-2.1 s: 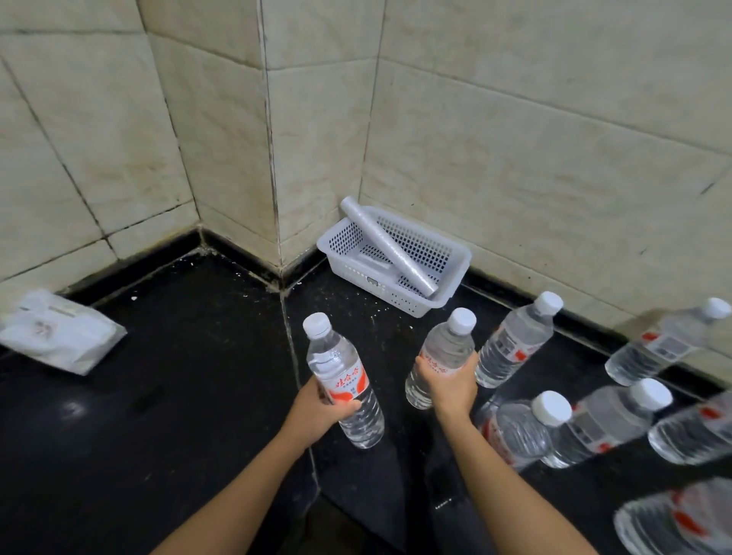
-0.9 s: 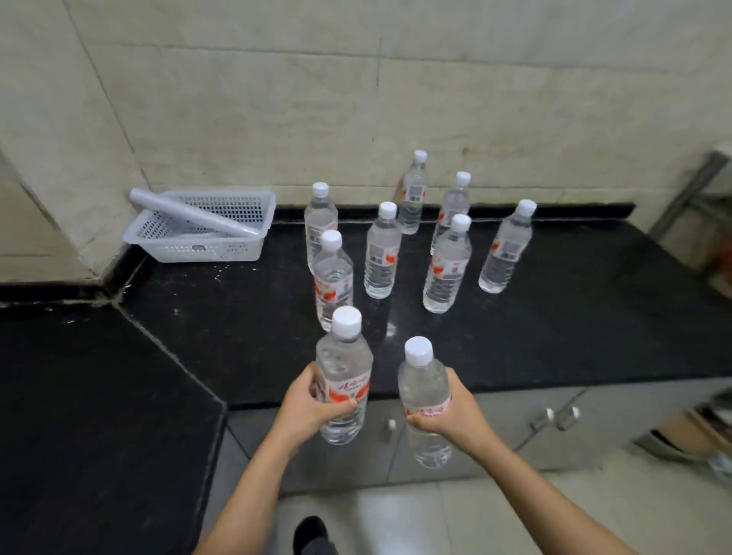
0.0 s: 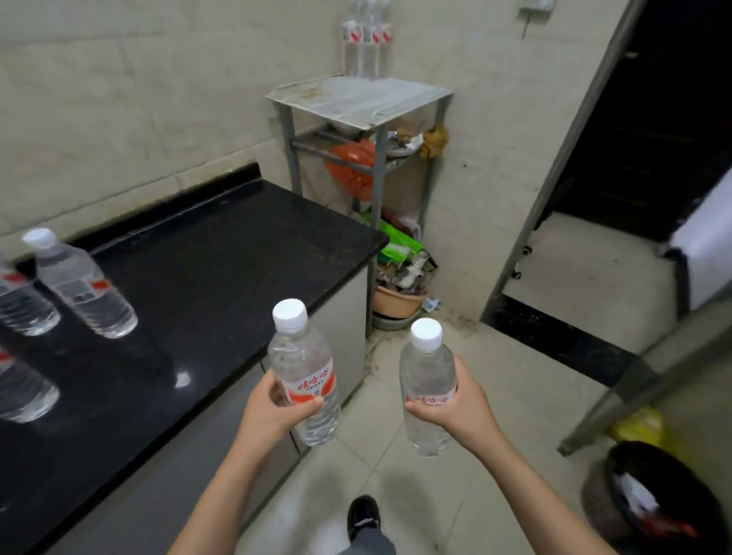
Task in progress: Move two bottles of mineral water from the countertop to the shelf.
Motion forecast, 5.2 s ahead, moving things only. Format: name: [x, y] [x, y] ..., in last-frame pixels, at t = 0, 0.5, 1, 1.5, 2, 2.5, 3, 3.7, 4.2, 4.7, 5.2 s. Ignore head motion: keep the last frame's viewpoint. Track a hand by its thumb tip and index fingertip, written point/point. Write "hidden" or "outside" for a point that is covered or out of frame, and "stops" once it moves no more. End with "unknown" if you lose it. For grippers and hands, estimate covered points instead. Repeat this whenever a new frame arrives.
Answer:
clear water bottle with white cap and red label: [304, 375] [370, 237] [422, 163] [418, 76] [367, 40] [354, 52] [359, 54] [378, 50] stops
clear water bottle with white cap and red label: [428, 388] [464, 250] [509, 160] [505, 76] [452, 37] [416, 37] [397, 42] [400, 40] [400, 41] [407, 35] [407, 35]
left hand: [323, 408]/[312, 369] [387, 253]/[375, 233] [448, 169]/[430, 156] [463, 73]/[429, 77] [396, 41]/[376, 36] [379, 52]/[364, 49] [383, 52]/[368, 50] [396, 50]/[384, 45] [394, 54]/[373, 49] [366, 66]/[354, 65] [373, 92]/[356, 87]
right hand: [401, 406]/[424, 362] [446, 258]/[461, 235] [495, 169]/[503, 150] [499, 80]/[498, 68] [442, 37]/[449, 25] [408, 42]/[415, 28] [392, 48]/[397, 30] [394, 54]/[401, 32] [396, 52]/[403, 32] [390, 55]/[379, 46] [402, 71]/[387, 66]

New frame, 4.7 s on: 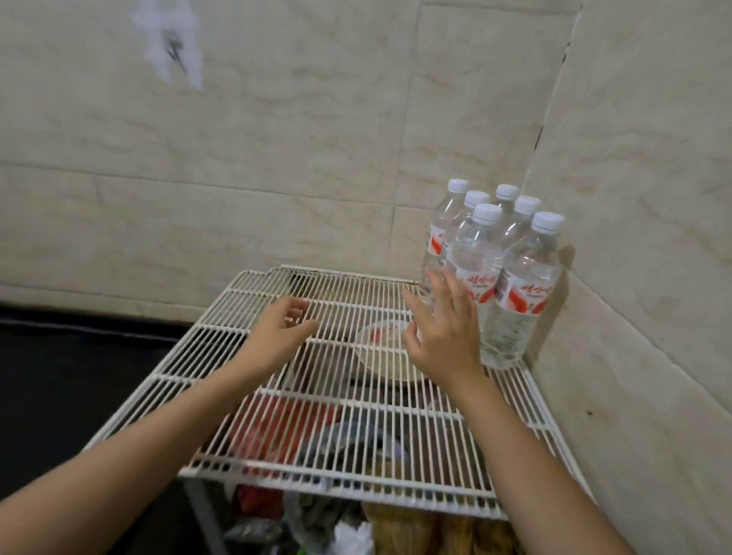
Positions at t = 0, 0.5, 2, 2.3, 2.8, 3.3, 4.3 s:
left hand: [317, 314]/[311, 298] [115, 398]/[97, 364] unknown
right hand: [414, 316]/[407, 287] [343, 380]/[342, 342] unknown

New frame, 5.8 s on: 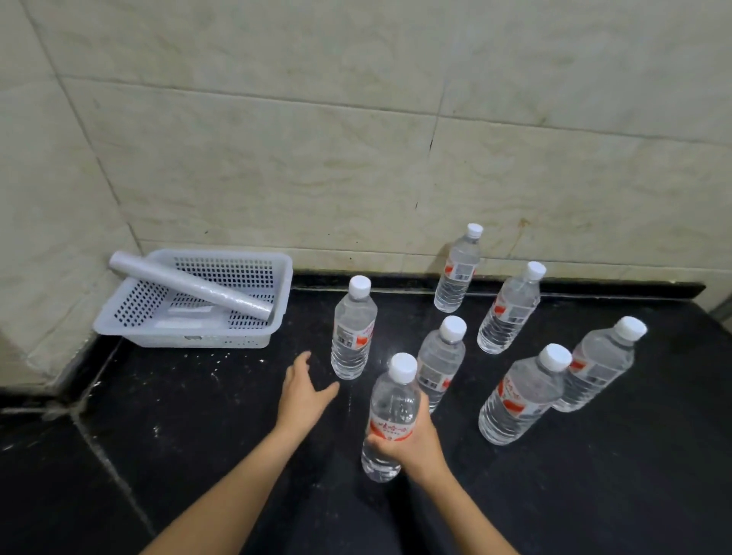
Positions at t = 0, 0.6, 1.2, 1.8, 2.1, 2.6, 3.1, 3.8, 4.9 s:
clear water bottle with white cap and red label: [391, 419] [392, 415] [424, 491] outside outside outside outside outside outside
clear water bottle with white cap and red label: [353, 328] [340, 361] [334, 484] outside outside outside outside outside outside
left hand: [339, 386]/[308, 352] [362, 379]/[340, 351] [350, 529]/[338, 462] outside outside outside outside outside outside
right hand: [367, 443]/[392, 388] [368, 444]/[388, 388] [395, 515]/[429, 457] outside outside outside outside outside outside

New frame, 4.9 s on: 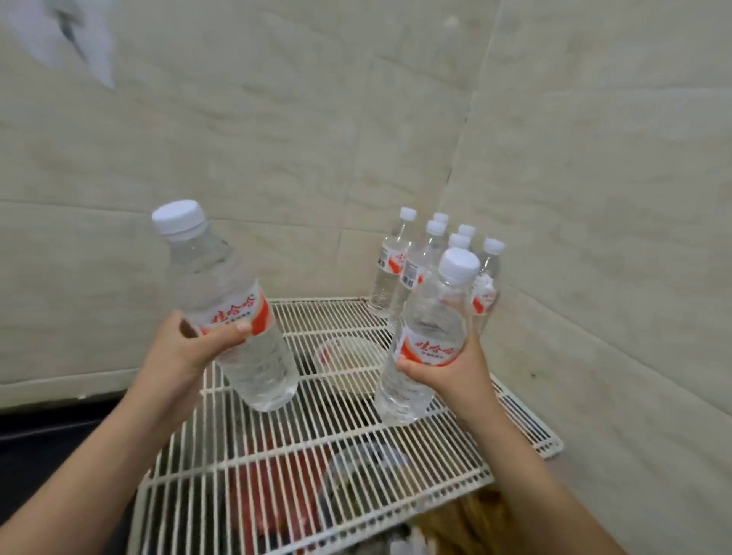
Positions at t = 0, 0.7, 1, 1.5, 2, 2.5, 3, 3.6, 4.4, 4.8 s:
clear water bottle with white cap and red label: [427, 340] [349, 259] [360, 261] [363, 260] [368, 261] [369, 260] [369, 260] [369, 260] hidden hidden
clear water bottle with white cap and red label: [229, 311] [192, 291] [198, 291] [235, 284] [282, 273] [332, 261] [336, 259] [336, 259] hidden hidden
left hand: [254, 343]/[255, 303] [217, 308]/[212, 286] [220, 305]/[210, 286] [263, 300]/[246, 276] [300, 284]/[288, 263] [350, 268]/[336, 251] [333, 289]/[316, 265] [125, 408]/[98, 394] unknown
right hand: [393, 368]/[431, 301] [330, 271]/[356, 241] [342, 274]/[370, 248] [342, 288]/[376, 274] [349, 287]/[376, 281] [364, 320]/[383, 299] [364, 336]/[366, 320] [313, 352]/[300, 344] unknown

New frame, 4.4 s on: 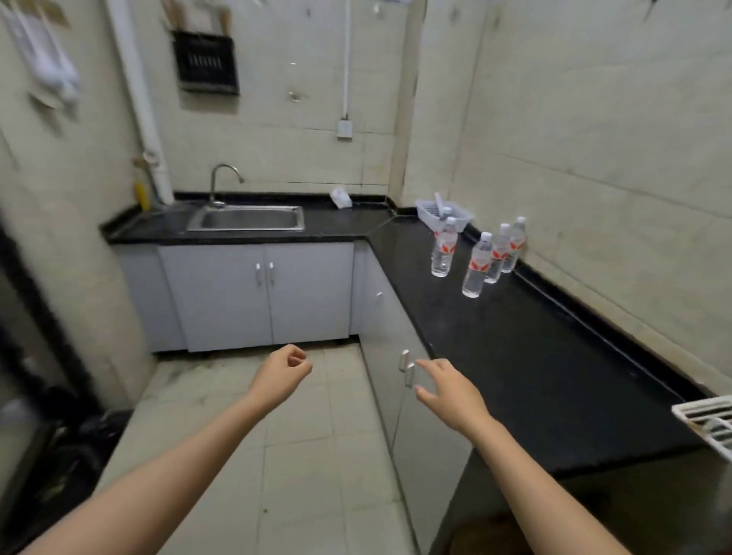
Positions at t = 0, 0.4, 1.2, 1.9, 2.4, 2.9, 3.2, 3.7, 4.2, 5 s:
left hand: [309, 364]/[308, 361] [235, 324]/[235, 322] [284, 273]/[284, 272] [296, 239]/[296, 238] [327, 243]/[327, 241] [378, 235]/[379, 234] [407, 242]/[409, 241] [438, 239]/[447, 233] stops
right hand: [415, 381]/[417, 355] [325, 341]/[329, 322] [332, 298]/[335, 294] [331, 254]/[336, 254] [345, 242]/[359, 256] [412, 250]/[423, 251] [432, 243]/[444, 246] [438, 244]/[448, 250] [449, 245]/[452, 254] [428, 249]/[437, 251]

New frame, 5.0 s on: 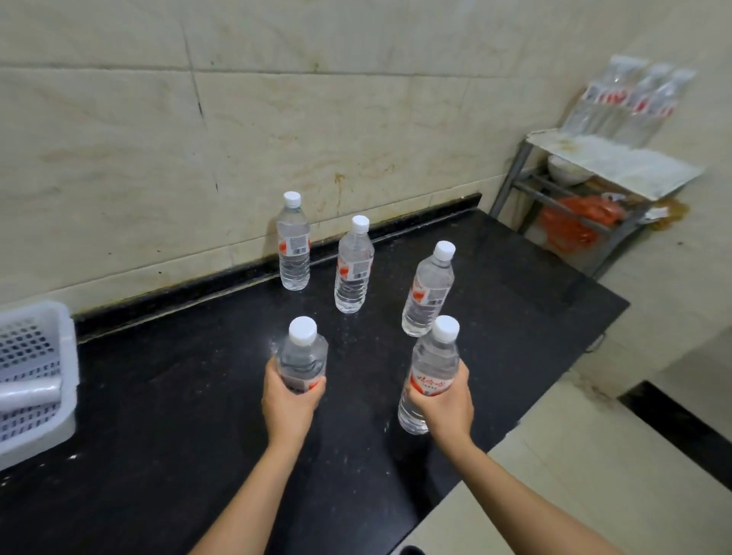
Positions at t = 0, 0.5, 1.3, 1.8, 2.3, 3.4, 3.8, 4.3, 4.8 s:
clear water bottle with white cap and red label: [301, 364] [453, 381] [684, 348] [716, 283] outside [632, 112] [635, 101] [626, 102] [615, 105]
clear water bottle with white cap and red label: [429, 375] [590, 412] outside outside outside [629, 104] stops
left hand: [326, 380]/[289, 354] [472, 397]/[445, 368] [695, 367]/[675, 335] [726, 300]/[710, 277] outside [639, 121]/[616, 108] [634, 111]/[629, 96] [630, 109]/[621, 95] [620, 114]/[598, 105]
right hand: [407, 387]/[440, 356] [561, 424]/[599, 391] outside outside outside [615, 112]/[626, 95] [608, 111]/[618, 93] [627, 127]/[624, 116] [620, 140]/[613, 140]

